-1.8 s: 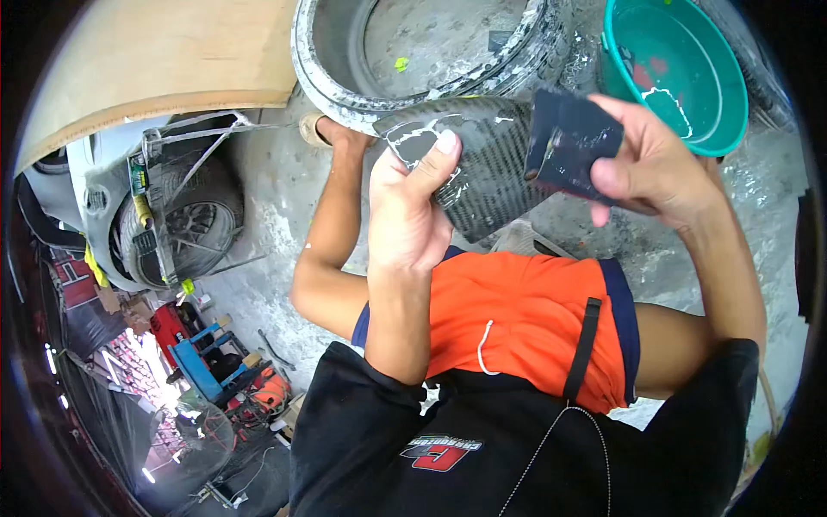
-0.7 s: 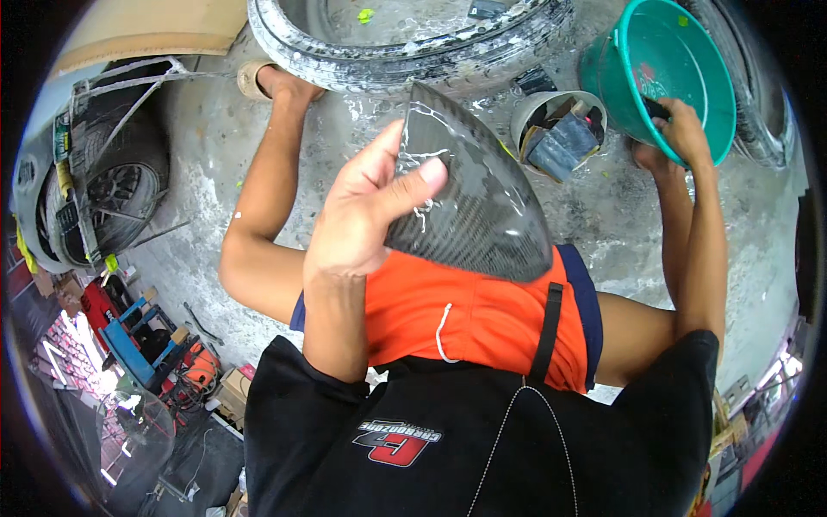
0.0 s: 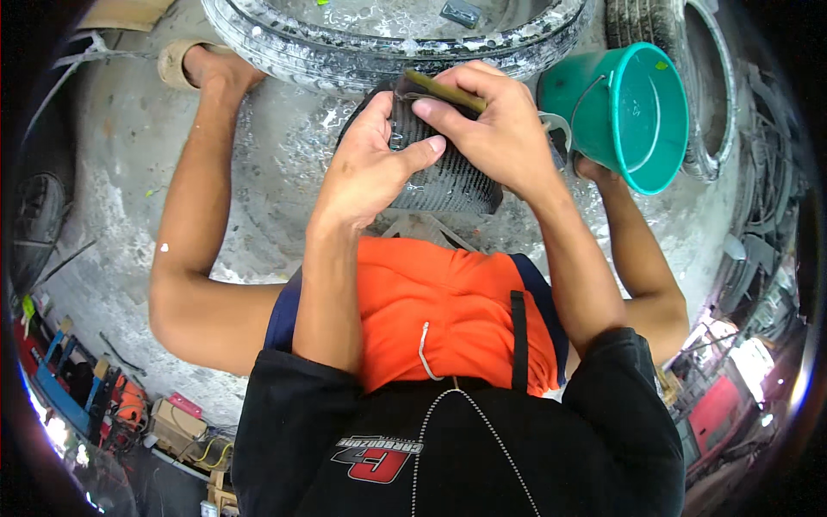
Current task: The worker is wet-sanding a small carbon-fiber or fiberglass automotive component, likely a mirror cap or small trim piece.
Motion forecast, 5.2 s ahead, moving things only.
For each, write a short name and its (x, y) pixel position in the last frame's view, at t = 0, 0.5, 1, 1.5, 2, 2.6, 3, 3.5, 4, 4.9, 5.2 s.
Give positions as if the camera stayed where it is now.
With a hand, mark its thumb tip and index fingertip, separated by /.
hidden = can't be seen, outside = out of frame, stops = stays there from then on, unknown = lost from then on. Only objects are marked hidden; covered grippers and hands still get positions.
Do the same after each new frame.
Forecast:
carbon-fiber mirror cap: (437, 171) (401, 138) (406, 230) (434, 257) (378, 131) (353, 94) (353, 74) (351, 71) (352, 65) (363, 64) (364, 64)
folded dark sandpaper with backing strip: (442, 93) (457, 101) (596, 86) (572, 160) (482, 115) (451, 127) (469, 111) (450, 100) (447, 60) (485, 82) (483, 79)
left hand: (443, 142)/(429, 90) (449, 139)/(436, 109) (422, 240)/(434, 179) (300, 139)/(436, 162) (332, 136)/(325, 89) (274, 61)/(283, 52) (283, 61)/(274, 69) (316, 52)/(271, 51) (323, 37)/(277, 43) (429, 99)/(339, 44) (428, 93)/(342, 44)
right hand: (429, 104)/(437, 92) (432, 118)/(446, 111) (586, 83)/(561, 84) (563, 199)/(524, 178) (457, 124)/(451, 116) (430, 124)/(427, 121) (440, 114)/(447, 103) (439, 124)/(450, 105) (452, 78)/(458, 69) (484, 100)/(480, 85) (490, 98)/(482, 80)

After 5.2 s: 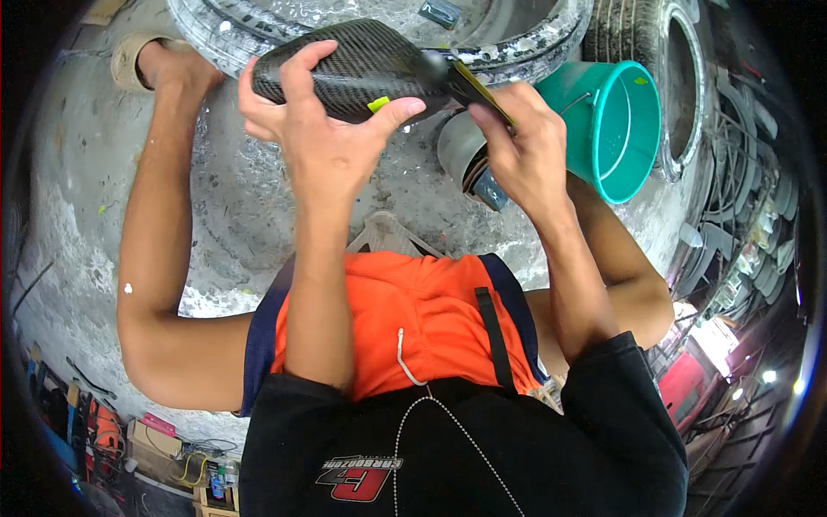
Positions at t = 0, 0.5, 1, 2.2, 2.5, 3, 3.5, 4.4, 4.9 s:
carbon-fiber mirror cap: (355, 71) (356, 64) (365, 70) (497, 89) stops
folded dark sandpaper with backing strip: (476, 90) (458, 61) (463, 81) (534, 133) (524, 149) (543, 165) (569, 186) (610, 181) (565, 230)
left hand: (417, 103)/(326, 42) (415, 95)/(324, 34) (411, 103)/(323, 42) (479, 129)/(469, 79) (508, 142)/(503, 107) (499, 162)/(493, 103) (525, 166)/(527, 127) (550, 281)/(592, 256) (523, 302)/(533, 288)
right hand: (481, 111)/(474, 92) (465, 78)/(459, 63) (467, 94)/(458, 74) (542, 160)/(536, 105) (554, 184)/(519, 108) (565, 219)/(568, 153) (594, 230)/(583, 202) (575, 252)/(601, 239) (583, 297)/(548, 156)

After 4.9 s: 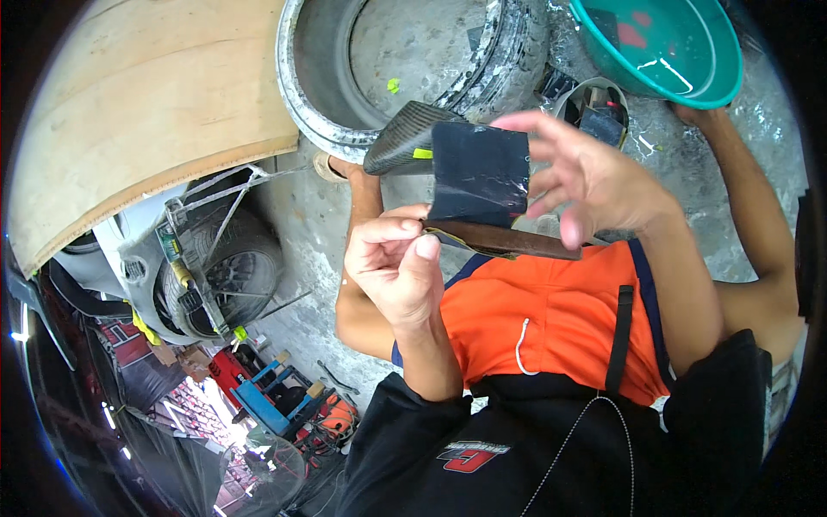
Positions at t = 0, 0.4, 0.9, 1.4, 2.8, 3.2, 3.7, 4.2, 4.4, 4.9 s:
folded dark sandpaper with backing strip: (479, 181) (496, 191) (498, 215) (508, 266) (495, 108) (481, 118) (482, 119) (492, 123) (487, 107) (484, 99)
left hand: (429, 243)/(397, 229) (440, 227)/(399, 195) (443, 215)/(432, 194) (454, 239)/(443, 218) (466, 142)/(412, 122) (464, 147)/(414, 124) (464, 148)/(412, 125) (464, 146)/(412, 125) (466, 143)/(416, 123) (469, 138)/(416, 115)
right hand: (546, 236)/(506, 122) (482, 249)/(466, 204) (492, 239)/(477, 205) (511, 261)/(482, 235) (497, 126)/(473, 104) (501, 121)/(459, 109) (499, 120)/(458, 110) (495, 122)/(460, 111) (492, 115)/(465, 103) (492, 106)/(460, 96)

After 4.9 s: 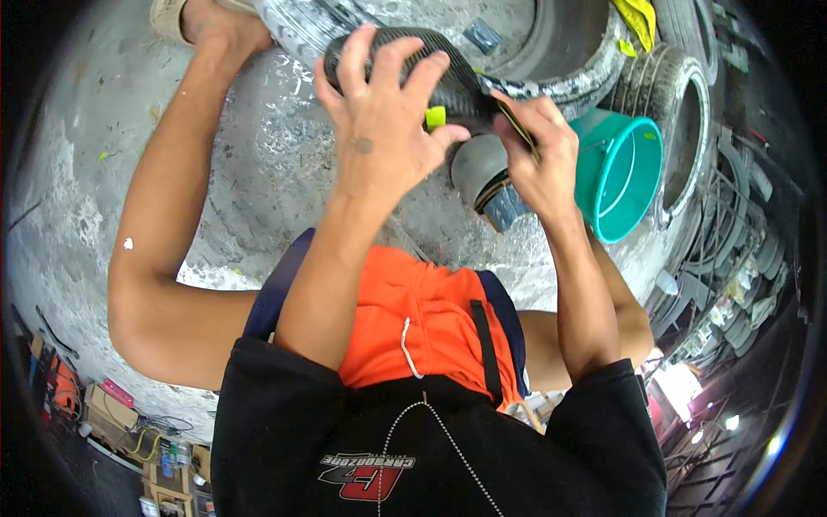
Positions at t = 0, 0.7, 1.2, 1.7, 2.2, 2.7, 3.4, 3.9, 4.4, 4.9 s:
carbon-fiber mirror cap: (408, 75) (409, 81) (434, 75) (457, 71) (447, 65) (442, 73) (421, 67) (419, 74) (413, 70) (395, 75)
folded dark sandpaper with backing strip: (514, 124) (526, 132) (592, 186) (494, 173) (479, 150) (494, 158) (483, 121) (490, 143) (485, 142) (488, 131)
left hand: (453, 131)/(447, 63) (439, 133)/(426, 66) (436, 139)/(476, 116) (439, 142)/(424, 64) (423, 132)/(424, 68) (425, 139)/(431, 72) (430, 137)/(428, 65) (439, 143)/(431, 69) (442, 136)/(430, 68) (452, 141)/(437, 72)
right hand: (507, 131)/(498, 97) (523, 140)/(515, 105) (587, 189)/(586, 176) (494, 191)/(504, 143) (487, 173)/(487, 121) (496, 173)/(494, 120) (494, 146)/(485, 101) (498, 152)/(489, 108) (506, 150)/(489, 109) (506, 146)/(490, 108)

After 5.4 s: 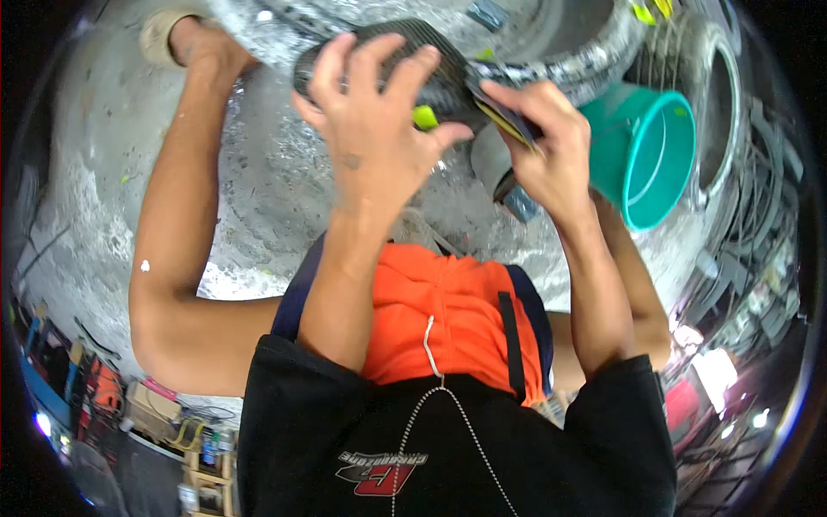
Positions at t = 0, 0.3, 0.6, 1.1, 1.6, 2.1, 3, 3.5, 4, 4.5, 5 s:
carbon-fiber mirror cap: (394, 71) (385, 77) (409, 81) (414, 85) (399, 79) (403, 82) (402, 68) (410, 76) (409, 75) (381, 83) (435, 254)
folded dark sandpaper with backing strip: (504, 115) (574, 193) (566, 219) (504, 188) (521, 147) (534, 135) (528, 102) (532, 113) (572, 119) (423, 157) (508, 309)
left hand: (459, 132)/(435, 62) (446, 136)/(438, 67) (437, 133)/(470, 94) (423, 130)/(397, 46) (464, 138)/(402, 57) (457, 131)/(415, 55) (457, 123)/(413, 48) (460, 123)/(420, 50) (438, 89)/(319, 36) (336, 71)/(304, 65) (432, 423)/(297, 445)
right hand: (514, 129)/(494, 91) (554, 191)/(562, 161) (548, 222)/(568, 185) (508, 197)/(512, 152) (520, 152)/(505, 111) (521, 135)/(524, 123) (515, 120)/(515, 100) (519, 122)/(519, 105) (550, 126)/(553, 116) (420, 182)/(468, 107) (507, 290)/(531, 257)

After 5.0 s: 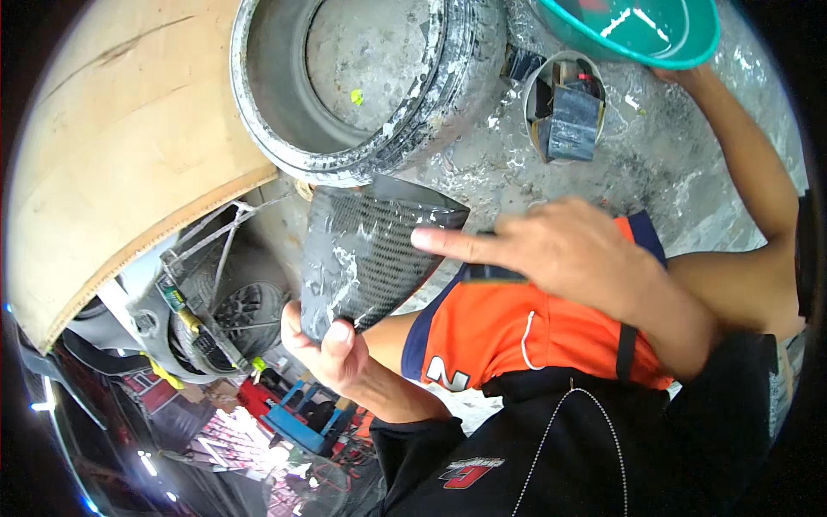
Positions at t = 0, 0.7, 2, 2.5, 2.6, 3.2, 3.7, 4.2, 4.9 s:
carbon-fiber mirror cap: (372, 252) (339, 272) (359, 273) (362, 272) (363, 272) (363, 271) (362, 268) (362, 265) (360, 254)
folded dark sandpaper with backing strip: (491, 269) (543, 170) (537, 175) (537, 176) (536, 176) (536, 176) (536, 176) (537, 176) (542, 167)
left hand: (334, 323)/(308, 329) (278, 377)/(257, 350) (289, 370)/(268, 336) (289, 365)/(272, 333) (290, 362)/(273, 332) (287, 362)/(275, 334) (283, 357)/(277, 342) (283, 354)/(279, 341) (307, 343)/(294, 338)
right hand: (525, 251)/(437, 224) (552, 179)/(503, 93) (555, 180)/(508, 122) (555, 180)/(508, 127) (556, 182)/(509, 127) (560, 183)/(519, 137) (560, 183)/(519, 138) (557, 185)/(521, 138) (573, 166)/(534, 129)

